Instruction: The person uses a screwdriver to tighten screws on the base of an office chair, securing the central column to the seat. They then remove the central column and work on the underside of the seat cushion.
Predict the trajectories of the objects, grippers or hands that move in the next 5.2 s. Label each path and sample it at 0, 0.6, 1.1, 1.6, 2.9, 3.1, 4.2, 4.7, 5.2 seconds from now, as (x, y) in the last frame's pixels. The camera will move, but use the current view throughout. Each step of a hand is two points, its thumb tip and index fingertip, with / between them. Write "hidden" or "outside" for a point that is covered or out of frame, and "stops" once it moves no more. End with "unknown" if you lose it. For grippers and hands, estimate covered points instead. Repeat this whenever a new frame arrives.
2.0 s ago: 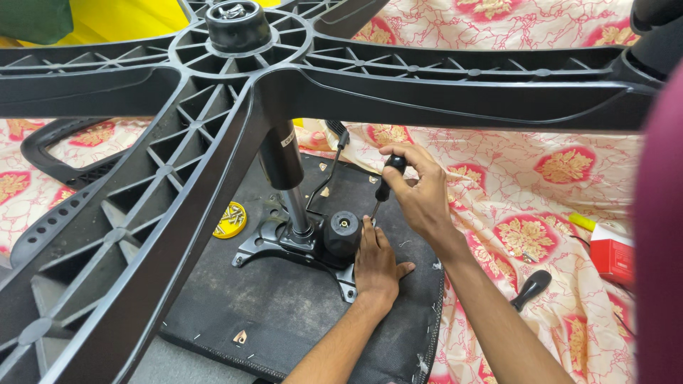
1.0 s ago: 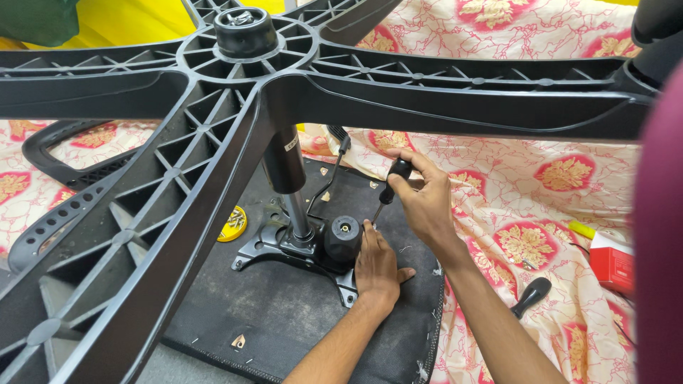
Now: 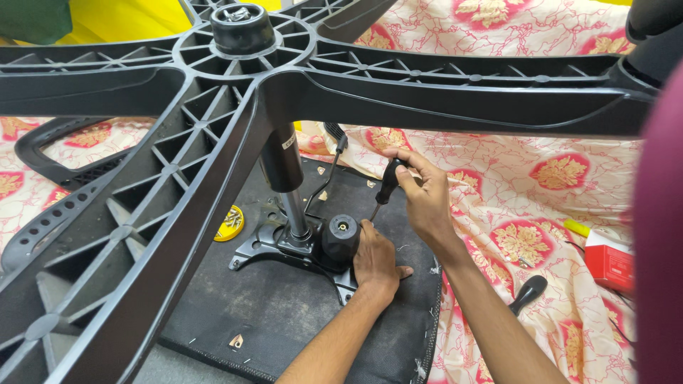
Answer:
right hand: (395, 168)/(385, 152) (397, 167)/(386, 154) (399, 168)/(386, 155) (394, 171)/(385, 152) (381, 170)/(381, 154) (392, 170)/(384, 151) (402, 165)/(388, 151) (398, 168)/(391, 151) (405, 168)/(398, 146)

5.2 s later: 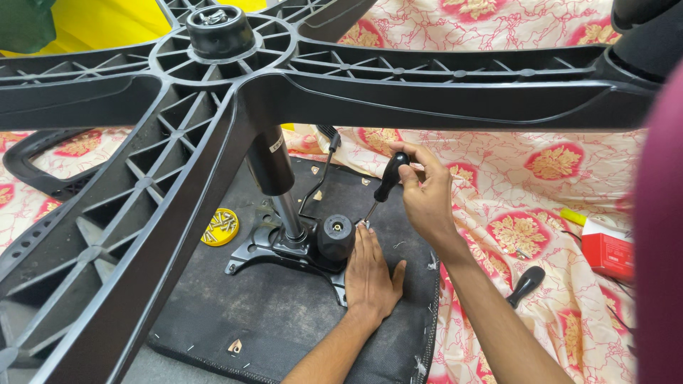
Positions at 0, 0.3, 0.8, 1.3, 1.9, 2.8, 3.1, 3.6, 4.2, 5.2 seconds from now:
right hand: (399, 167)/(392, 145) (386, 169)/(384, 150) (385, 170)/(380, 153) (382, 173)/(379, 153) (385, 170)/(382, 152) (395, 170)/(379, 152) (378, 169)/(376, 153) (378, 168)/(377, 155) (382, 170)/(379, 153) (376, 176)/(373, 150)

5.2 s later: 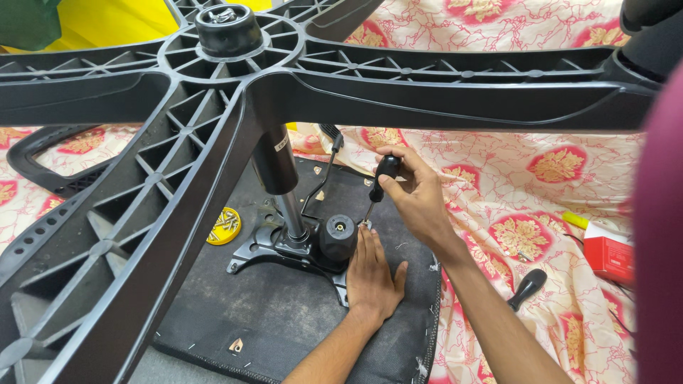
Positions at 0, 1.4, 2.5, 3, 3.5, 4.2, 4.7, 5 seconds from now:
black-handled screwdriver: (379, 188) (395, 227) (407, 273) (402, 299) (385, 378) (249, 288) (253, 286) (261, 324)
small metal screw: (365, 221) hidden (382, 274) hidden hidden hidden hidden hidden
left hand: (406, 262)/(370, 230) (399, 273)/(377, 243) (366, 285)/(369, 278) (368, 296)/(367, 291) (325, 334)/(334, 317) (228, 254)/(228, 235) (222, 218)/(226, 207) (305, 190)/(287, 122)
right hand: (383, 178)/(380, 152) (385, 231)/(396, 229) (385, 278)/(396, 271) (381, 292)/(382, 290) (355, 315)/(358, 326) (222, 244)/(232, 246) (221, 240)/(236, 244) (244, 259)/(257, 249)

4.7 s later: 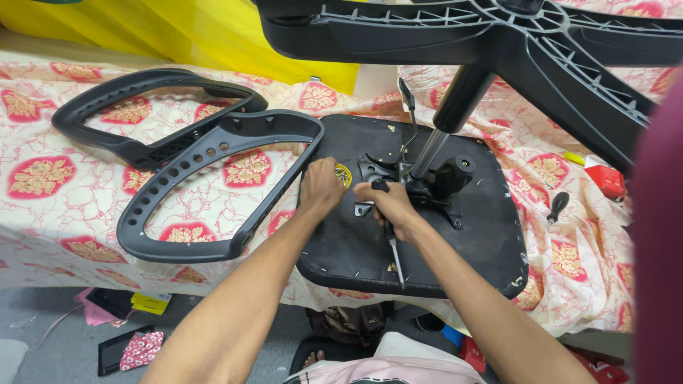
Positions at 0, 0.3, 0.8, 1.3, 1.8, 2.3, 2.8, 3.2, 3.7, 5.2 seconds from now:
black-handled screwdriver: (388, 227) (471, 227) (578, 214) outside outside outside (649, 33) (320, 37) hidden outside
five-leg chair base with column and mounting plate: (463, 94) (463, 94) (469, 96) (487, 65) (463, 61) (422, 94) (257, 185) (12, 356) outside outside
left hand: (335, 177)/(334, 168) (462, 133)/(434, 81) (494, 84)/(485, 80) (534, 19)/(513, 15) (502, 10)/(480, 23) (451, 51)/(430, 43) (273, 95)/(262, 103) (16, 237)/outside outside outside
right hand: (356, 191)/(360, 197) (450, 181)/(445, 177) (622, 141)/(671, 102) outside outside outside outside/(668, 29) outside/(301, 70) unknown

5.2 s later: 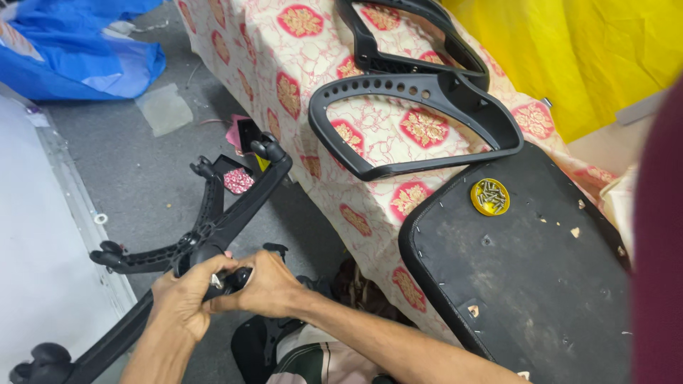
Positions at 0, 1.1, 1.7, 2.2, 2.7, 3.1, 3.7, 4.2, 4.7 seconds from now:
black-handled screwdriver: (239, 279) (501, 352) (504, 368) (499, 363) outside outside outside outside outside
five-leg chair base with column and mounting plate: (197, 267) (219, 243) (204, 174) (261, 187) stops
black seat cushion: (528, 272) (528, 272) (528, 272) (528, 272) (528, 272) (556, 293) (545, 300) (530, 298) (521, 301)
left hand: (233, 259)/(225, 253) (214, 241)/(208, 238) (232, 236)/(219, 230) (249, 255)/(229, 247) (424, 229)/(415, 210) (476, 213)/(474, 208) (474, 214)/(468, 198) (483, 212)/(474, 196) (487, 214)/(476, 197)
right hand: (211, 315)/(227, 292) (446, 316)/(441, 303) (460, 328)/(452, 320) (477, 325)/(464, 313) (586, 372)/(574, 358) outside outside outside/(667, 271) (680, 312)/(663, 286)

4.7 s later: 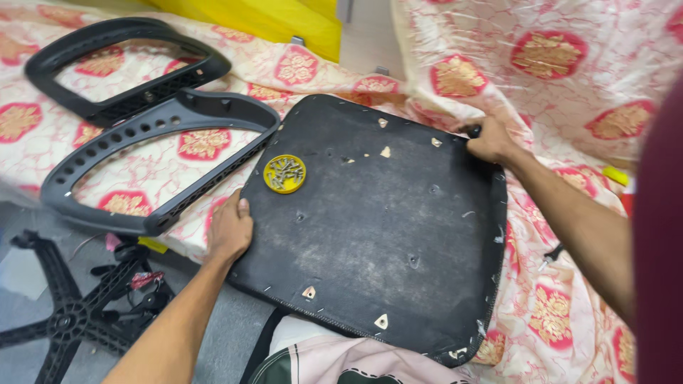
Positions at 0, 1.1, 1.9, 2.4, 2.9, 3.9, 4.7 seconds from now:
black-handled screwdriver: (474, 131) (520, 146) (475, 110) (468, 121) (477, 130) (530, 155) (496, 102)
cream and pink floral sheet: (528, 91) (528, 91) (546, 69) (537, 86) (536, 76) (544, 70) (544, 70)
left hand: (244, 201)/(237, 188) (410, 212)/(417, 158) (408, 216)/(409, 163) (405, 221)/(405, 167) (402, 127)/(405, 102) (392, 106)/(387, 95) (415, 152)/(432, 132)
right hand: (474, 144)/(452, 131) (498, 154)/(536, 116) (467, 120)/(461, 99) (465, 133)/(460, 117) (467, 133)/(449, 118) (514, 161)/(519, 168) (496, 85)/(515, 75)

